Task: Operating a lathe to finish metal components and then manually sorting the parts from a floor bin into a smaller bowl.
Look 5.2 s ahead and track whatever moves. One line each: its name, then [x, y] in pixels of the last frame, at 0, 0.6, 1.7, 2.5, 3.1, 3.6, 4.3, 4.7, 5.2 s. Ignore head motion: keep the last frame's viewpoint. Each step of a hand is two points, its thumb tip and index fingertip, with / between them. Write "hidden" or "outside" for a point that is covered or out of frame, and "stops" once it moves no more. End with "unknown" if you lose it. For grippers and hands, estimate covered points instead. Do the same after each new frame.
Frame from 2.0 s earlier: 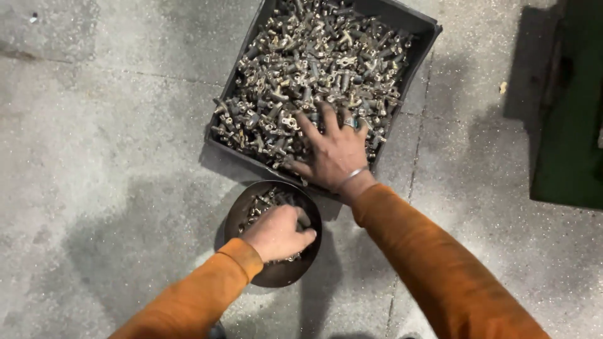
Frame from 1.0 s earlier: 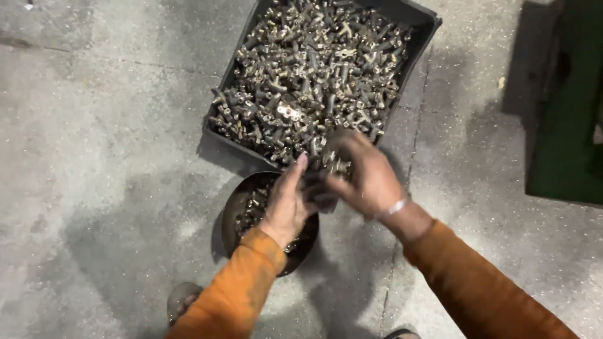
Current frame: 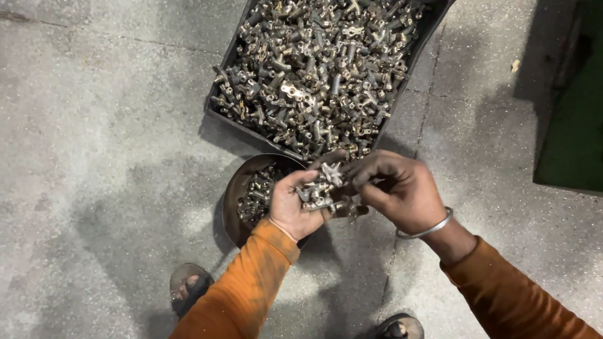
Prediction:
handful of small metal fittings: [319, 189] [319, 189] [294, 199] hidden hidden hidden hidden hidden hidden
handful of small metal fittings: hidden hidden hidden [328, 179] [314, 194] [289, 204] hidden hidden hidden
handful of small metal fittings: hidden hidden hidden hidden hidden hidden [351, 127] [310, 183] [294, 190]
left hand: [311, 170]/[344, 152] [304, 180]/[339, 145] [300, 215]/[294, 192] [293, 151]/[331, 163] [301, 169]/[333, 155] [297, 181]/[315, 179] [319, 160]/[316, 161] [295, 152]/[316, 164] [293, 168]/[303, 171]
right hand: [357, 189]/[354, 186] [351, 203]/[353, 194] [308, 157]/[306, 122] [317, 185]/[327, 154] [352, 180]/[357, 147] [316, 145]/[334, 104] [344, 126]/[343, 116] [308, 189]/[308, 159] [262, 135]/[253, 79]

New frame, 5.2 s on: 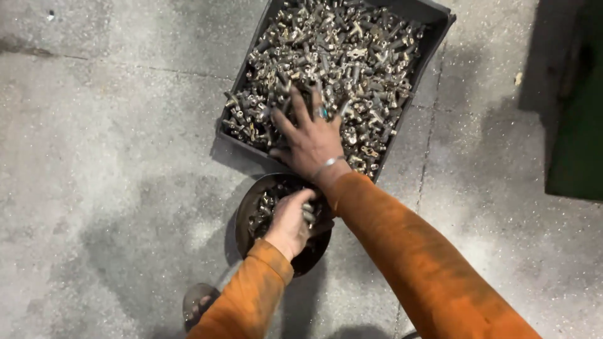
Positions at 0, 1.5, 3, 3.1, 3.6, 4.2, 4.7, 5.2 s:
handful of small metal fittings: [309, 214] [334, 204] [297, 207] [295, 208] [294, 228] hidden hidden hidden
handful of small metal fittings: hidden hidden hidden hidden [337, 147] [337, 181] [346, 217] [317, 223]
left hand: [307, 192]/[317, 195] [324, 186]/[352, 174] [283, 195]/[315, 182] [283, 197]/[315, 186] [299, 210]/[298, 193] [310, 157]/[349, 162] [335, 179]/[365, 179] [324, 181]/[346, 195]
right hand: [277, 161]/[269, 110] [361, 224]/[348, 184] [310, 154]/[322, 110] [318, 155]/[328, 117] [333, 159]/[332, 127] [334, 200]/[338, 165] [379, 178]/[376, 165] [361, 161]/[368, 140]

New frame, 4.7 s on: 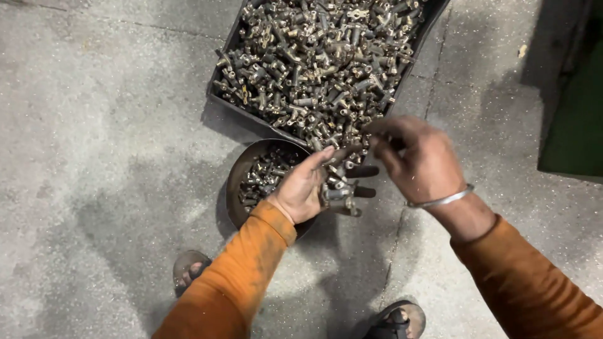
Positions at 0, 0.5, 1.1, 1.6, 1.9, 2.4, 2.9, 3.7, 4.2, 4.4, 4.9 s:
handful of small metal fittings: [337, 186] [307, 192] [288, 197] hidden hidden hidden hidden hidden hidden hidden hidden
handful of small metal fittings: hidden hidden hidden [347, 140] [359, 132] [307, 166] [306, 164] [288, 161] [272, 180] [274, 182] [277, 192]
left hand: [327, 146]/[358, 147] [314, 148]/[338, 164] [306, 177]/[303, 192] [323, 207]/[313, 182] [324, 139]/[328, 148] [293, 140]/[322, 131] [293, 144]/[324, 128] [265, 138]/[305, 122] [277, 159]/[305, 152] [276, 163]/[308, 160] [294, 166]/[286, 153]
right hand: [373, 144]/[371, 130] [354, 129]/[363, 106] [329, 145]/[345, 107] [335, 153]/[328, 132] [345, 138]/[342, 120] [340, 109]/[347, 87] [350, 120]/[353, 110] [322, 125]/[343, 46] [325, 121]/[350, 70] [326, 121]/[350, 70] [355, 102]/[347, 86]

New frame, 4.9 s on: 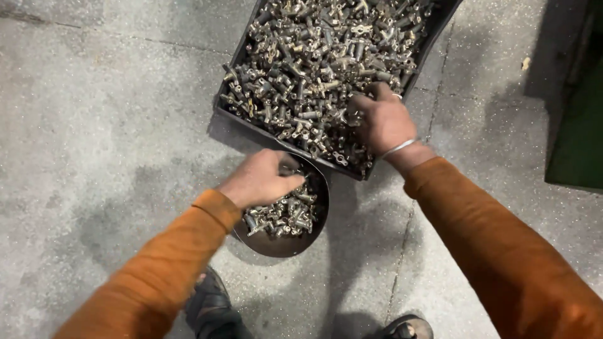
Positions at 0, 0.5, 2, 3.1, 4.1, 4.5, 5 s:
handful of small metal fittings: [362, 113] [314, 185] hidden hidden hidden hidden hidden
handful of small metal fittings: hidden hidden hidden [359, 177] [336, 189] [325, 200] [306, 209]
left hand: [302, 183]/[294, 170] [301, 155]/[324, 161] [341, 201]/[332, 191] [343, 145]/[370, 150] [333, 188]/[364, 160] [324, 202]/[352, 174] [307, 219]/[295, 192]
right hand: [363, 121]/[356, 105] [321, 194]/[311, 160] [353, 144]/[379, 84] [362, 189]/[367, 161] [360, 176]/[369, 135] [366, 166]/[361, 140] [371, 164]/[370, 143]

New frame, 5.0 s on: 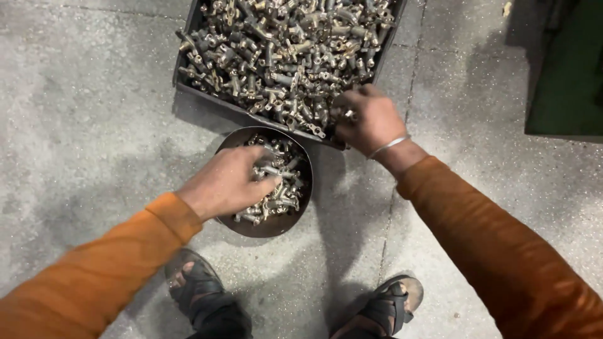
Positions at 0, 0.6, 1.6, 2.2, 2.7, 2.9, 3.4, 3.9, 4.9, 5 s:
handful of small metal fittings: [347, 114] [294, 159] [274, 143] [268, 176] hidden hidden hidden hidden hidden hidden
handful of small metal fittings: hidden hidden hidden hidden hidden hidden [308, 108] [289, 124] [277, 147] [278, 145]
left hand: [277, 189]/[264, 162] [290, 131]/[310, 132] [269, 112]/[288, 128] [261, 176]/[252, 152] [291, 206]/[289, 193] [291, 196]/[290, 183] [294, 180]/[290, 171] [269, 115]/[298, 132] [257, 124]/[296, 109] [259, 125]/[297, 110]
right hand: [340, 124]/[336, 102] [361, 107]/[350, 89] [332, 128]/[349, 106] [304, 148]/[313, 121] [257, 132]/[270, 79] [262, 132]/[277, 92] [289, 120]/[294, 92] [280, 128]/[285, 97] [322, 102]/[331, 94] [309, 117]/[315, 108]

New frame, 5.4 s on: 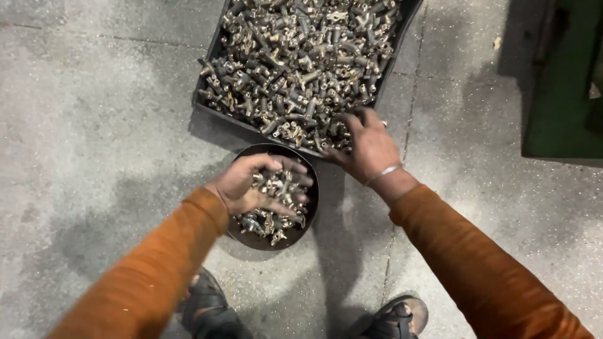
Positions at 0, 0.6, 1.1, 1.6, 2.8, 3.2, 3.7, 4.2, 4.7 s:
handful of small metal fittings: hidden hidden hidden [322, 137] [318, 159] [312, 146] [296, 150] [281, 174] hidden
left hand: [277, 163]/[303, 168] [264, 168]/[262, 150] [292, 190]/[291, 176] [300, 187]/[297, 180] [294, 139]/[322, 123] [281, 135]/[308, 109] [269, 133]/[309, 118] [298, 136]/[293, 138] [269, 126]/[292, 136]
right hand: [326, 157]/[343, 116] [302, 146]/[317, 111] [307, 140]/[310, 119] [307, 145]/[315, 125] [332, 136]/[345, 129] [317, 170]/[342, 141] [364, 127]/[362, 123] [321, 131]/[326, 126] [325, 108]/[329, 73]

